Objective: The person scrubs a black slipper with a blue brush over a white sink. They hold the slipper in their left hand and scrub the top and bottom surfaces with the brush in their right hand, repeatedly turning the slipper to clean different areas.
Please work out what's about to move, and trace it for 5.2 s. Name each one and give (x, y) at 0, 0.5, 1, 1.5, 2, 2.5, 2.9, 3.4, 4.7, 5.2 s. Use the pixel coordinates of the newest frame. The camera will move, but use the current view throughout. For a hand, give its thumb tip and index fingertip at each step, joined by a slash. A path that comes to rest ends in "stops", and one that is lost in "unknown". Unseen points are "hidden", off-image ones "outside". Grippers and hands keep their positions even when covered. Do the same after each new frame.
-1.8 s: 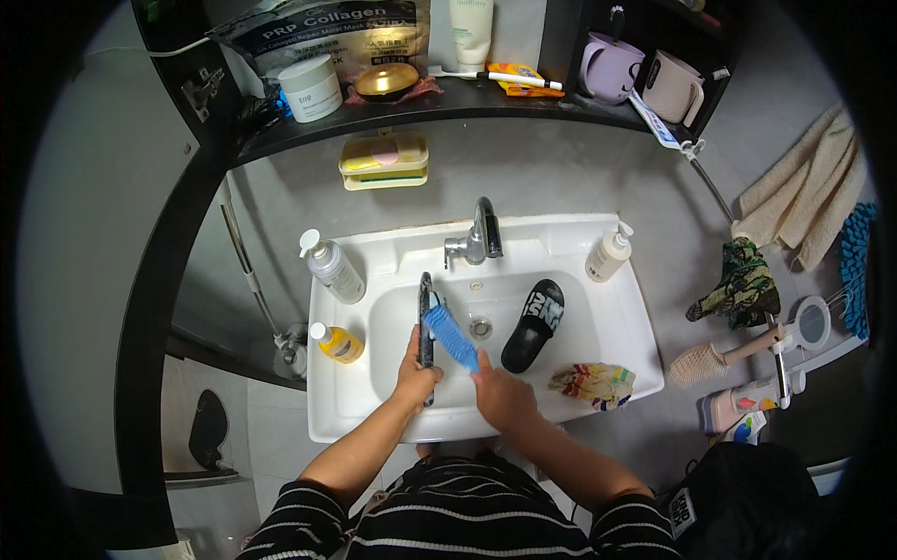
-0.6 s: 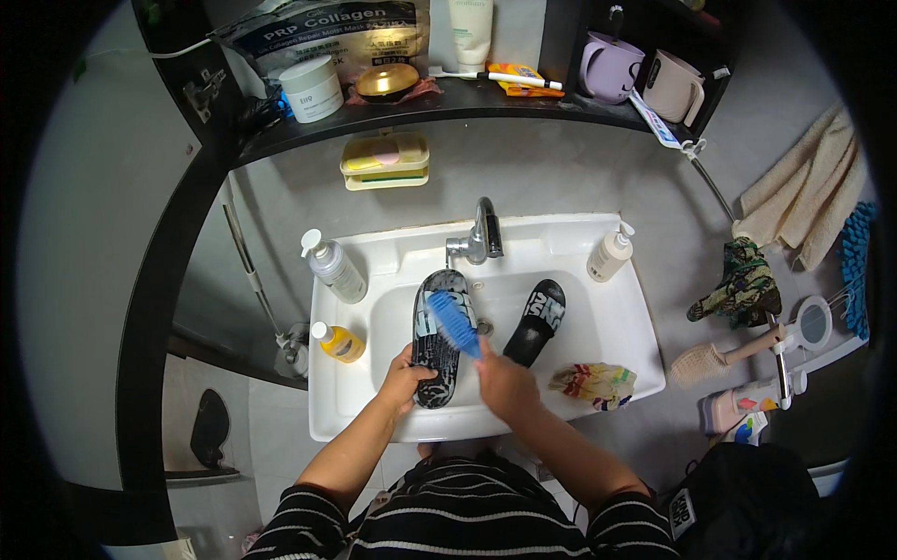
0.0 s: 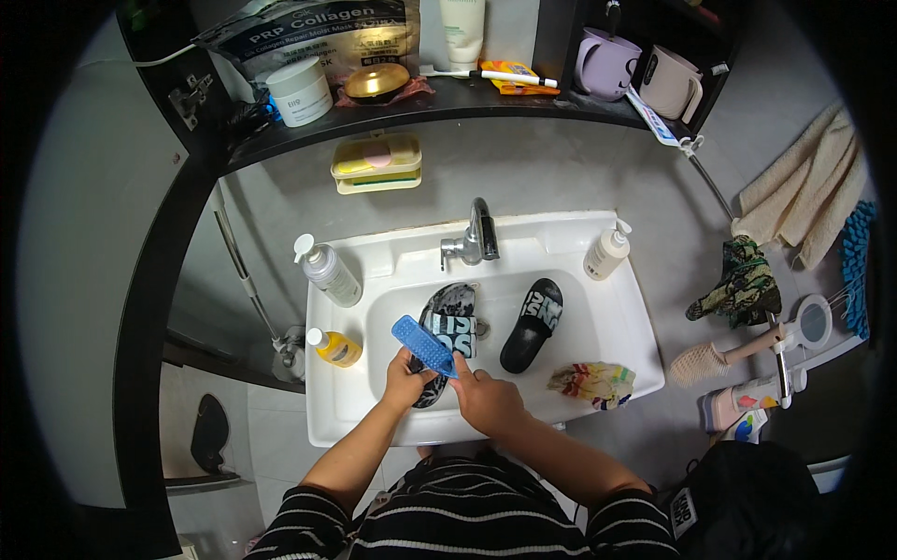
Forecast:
black slipper with lettered strap: (443, 340) (424, 344) (424, 342) (412, 338) (420, 349) (439, 352) (437, 346) (439, 355) (447, 386) (437, 386)
blue scrub brush: (433, 354) (452, 336) (467, 323) (449, 351) (471, 334) (501, 329) (499, 320) (488, 334) (505, 357) (498, 346)
left hand: (437, 367)/(426, 358) (426, 358)/(422, 352) (416, 346)/(430, 353) (408, 342)/(425, 351) (417, 358)/(418, 358) (420, 375)/(403, 365) (411, 369)/(399, 356) (416, 374)/(403, 363) (433, 402)/(422, 387) (426, 400)/(416, 387)
right hand: (459, 383)/(466, 355) (477, 366)/(481, 346) (479, 363)/(485, 341) (468, 378)/(475, 353) (487, 358)/(493, 339) (514, 349)/(517, 336) (512, 361)/(516, 337) (509, 365)/(510, 347) (530, 357)/(507, 342) (524, 346)/(505, 330)

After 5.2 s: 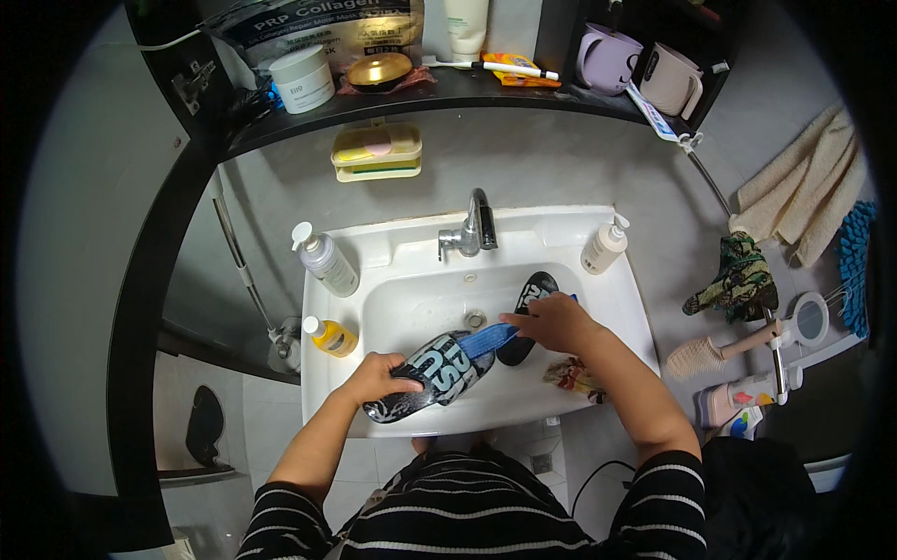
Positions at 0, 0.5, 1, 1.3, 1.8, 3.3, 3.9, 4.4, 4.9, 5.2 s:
black slipper with lettered strap: (432, 377) (432, 371) (422, 364) (421, 349) (434, 352) (434, 350) (445, 328) (438, 317) (434, 323) (409, 314)
blue scrub brush: (493, 337) (489, 344) (502, 331) (497, 322) (483, 319) (492, 324) (469, 325) (457, 343) (455, 339) (450, 360)
left hand: (421, 390)/(411, 378) (418, 383)/(411, 374) (417, 378)/(404, 371) (416, 364)/(403, 362) (424, 367)/(412, 362) (424, 365)/(412, 363) (444, 359)/(432, 349) (439, 353)/(427, 340) (438, 361)/(428, 342) (424, 352)/(413, 329)
right hand: (520, 338)/(500, 322) (522, 343)/(503, 325) (529, 339)/(516, 317) (523, 337)/(515, 313) (516, 340)/(513, 313) (520, 342)/(516, 316) (478, 350)/(480, 342) (455, 349)/(461, 368) (456, 351)/(464, 355) (464, 377)/(477, 383)

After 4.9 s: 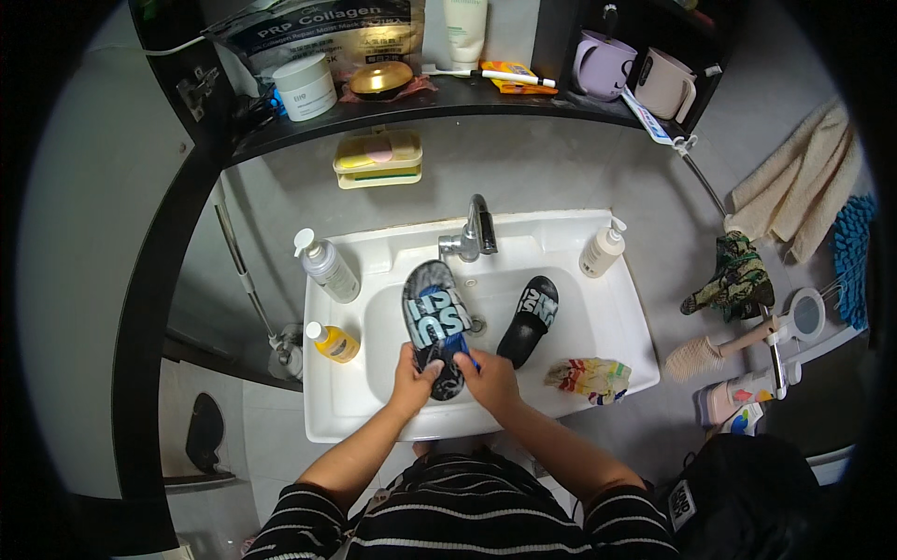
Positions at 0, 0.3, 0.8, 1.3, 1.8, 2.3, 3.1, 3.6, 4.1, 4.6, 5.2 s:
black slipper with lettered strap: (436, 328) (412, 319) (415, 318) (425, 325) (404, 308) (402, 311) (431, 347) (422, 335) (425, 334) (435, 314) (419, 334)
blue scrub brush: (457, 343) (452, 364) (440, 350) (458, 335) (465, 359) (462, 357) (471, 329) (477, 343) (478, 335) (449, 356) (441, 377)
left hand: (441, 365)/(430, 346) (426, 357)/(415, 334) (417, 351)/(415, 328) (425, 340)/(418, 335) (408, 323)/(406, 319) (395, 311)/(415, 318) (423, 336)/(428, 352) (414, 334)/(425, 341) (425, 339)/(434, 335) (428, 331)/(438, 329) (394, 334)/(426, 346)
right hand: (458, 354)/(467, 358) (466, 380)/(479, 386) (454, 374)/(468, 376) (469, 357)/(481, 362) (481, 383)/(493, 387) (477, 381)/(483, 381) (488, 355)/(498, 355) (493, 373)/(503, 373) (488, 374)/(499, 363) (475, 377)/(484, 369) (464, 393)/(474, 386)

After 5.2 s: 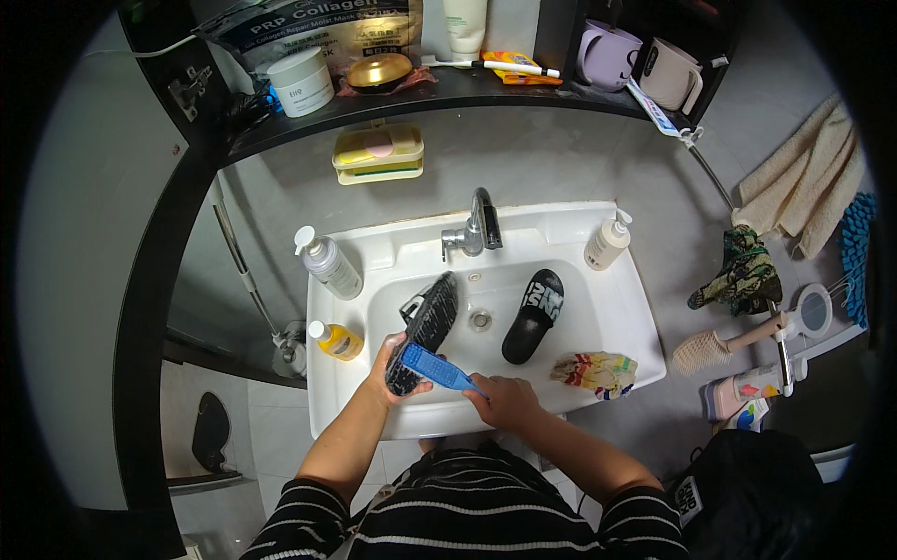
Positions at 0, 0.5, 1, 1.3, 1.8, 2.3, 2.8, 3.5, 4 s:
black slipper with lettered strap: (423, 330) (427, 339) (433, 341) (429, 347) (433, 345) (426, 328) (441, 344) (444, 362) (440, 348)
blue scrub brush: (446, 374) (472, 336) (471, 339) (484, 320) (487, 326) (465, 327) (466, 344) (480, 316) (483, 325)
left hand: (398, 331)/(430, 342) (429, 371)/(437, 362) (435, 379)/(437, 360) (430, 386)/(433, 360) (436, 384)/(442, 362) (412, 336)/(434, 338) (439, 353)/(439, 345) (439, 375)/(427, 353) (434, 356)/(433, 343)
right hand: (470, 390)/(480, 383) (485, 371)/(496, 359) (495, 361)/(506, 354) (504, 345)/(514, 344) (500, 354)/(502, 376) (480, 359)/(486, 366) (489, 361)/(498, 359) (492, 339)/(502, 347) (487, 355)/(495, 355)

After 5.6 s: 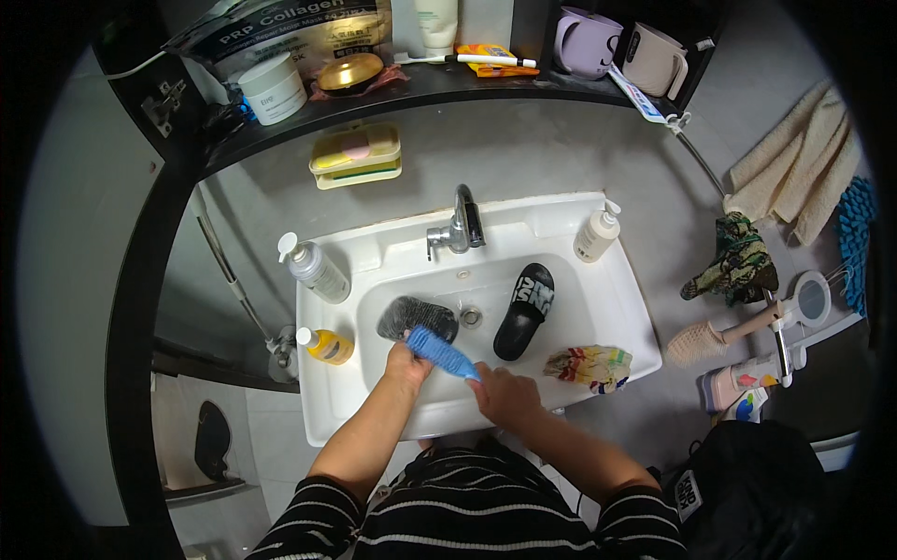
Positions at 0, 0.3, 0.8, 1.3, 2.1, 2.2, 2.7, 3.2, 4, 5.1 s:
black slipper with lettered strap: (418, 321) (436, 331) (432, 334) (427, 337) (437, 363) (431, 359) (411, 343) (396, 315) (404, 307) (404, 307)
black slipper with lettered strap: (524, 312) (524, 312) (524, 312) (524, 312) (524, 312) (524, 312) (522, 309) (520, 307) (452, 337) (454, 339)
blue scrub brush: (448, 358) (440, 354) (460, 333) (443, 352) (471, 321) (466, 323) (515, 290) (514, 284) (482, 299) (470, 306)
left hand: (410, 326)/(423, 317) (421, 337)/(428, 329) (414, 344)/(425, 351) (409, 348)/(425, 358) (412, 356)/(416, 354) (409, 362)/(408, 354) (396, 370)/(389, 360) (396, 351)/(390, 348) (437, 336)/(464, 343) (456, 376)/(453, 342)
right hand: (476, 378)/(487, 366) (472, 370)/(482, 356) (475, 367)/(483, 361) (469, 369)/(479, 367) (468, 342)/(474, 344) (468, 344)/(474, 340) (525, 316)/(535, 300) (530, 310)/(535, 288) (492, 330)/(498, 306) (473, 350)/(473, 329)

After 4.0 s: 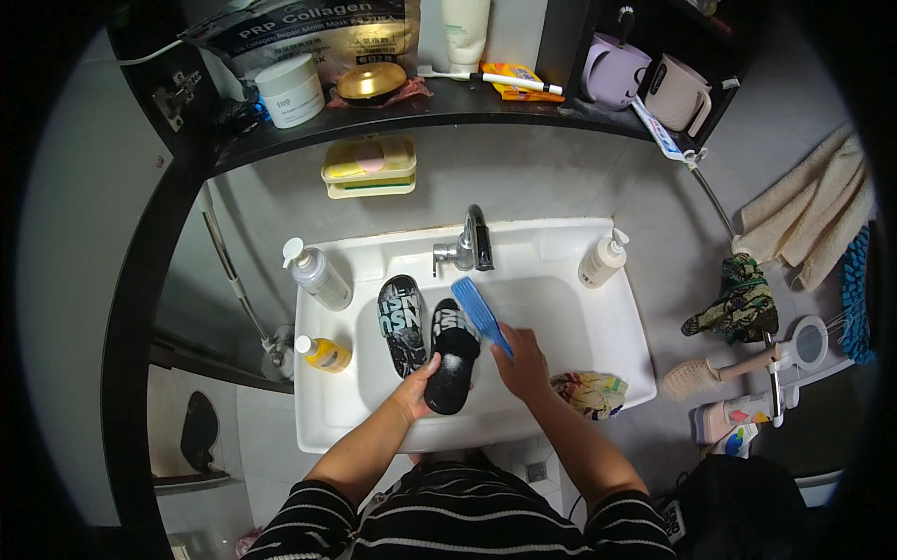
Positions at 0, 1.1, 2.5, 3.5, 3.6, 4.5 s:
blue scrub brush: (485, 321) (471, 326) (466, 343) (456, 354) (469, 340) (459, 349)
left hand: (437, 353)/(463, 362) (453, 394)/(452, 360) (440, 392)/(443, 360) (435, 394)/(437, 365) (433, 393)/(435, 364) (418, 386)/(423, 359)
right hand: (492, 352)/(500, 329) (472, 370)/(473, 349) (489, 373)/(485, 352) (478, 388)/(473, 365) (482, 380)/(478, 356) (485, 382)/(478, 360)

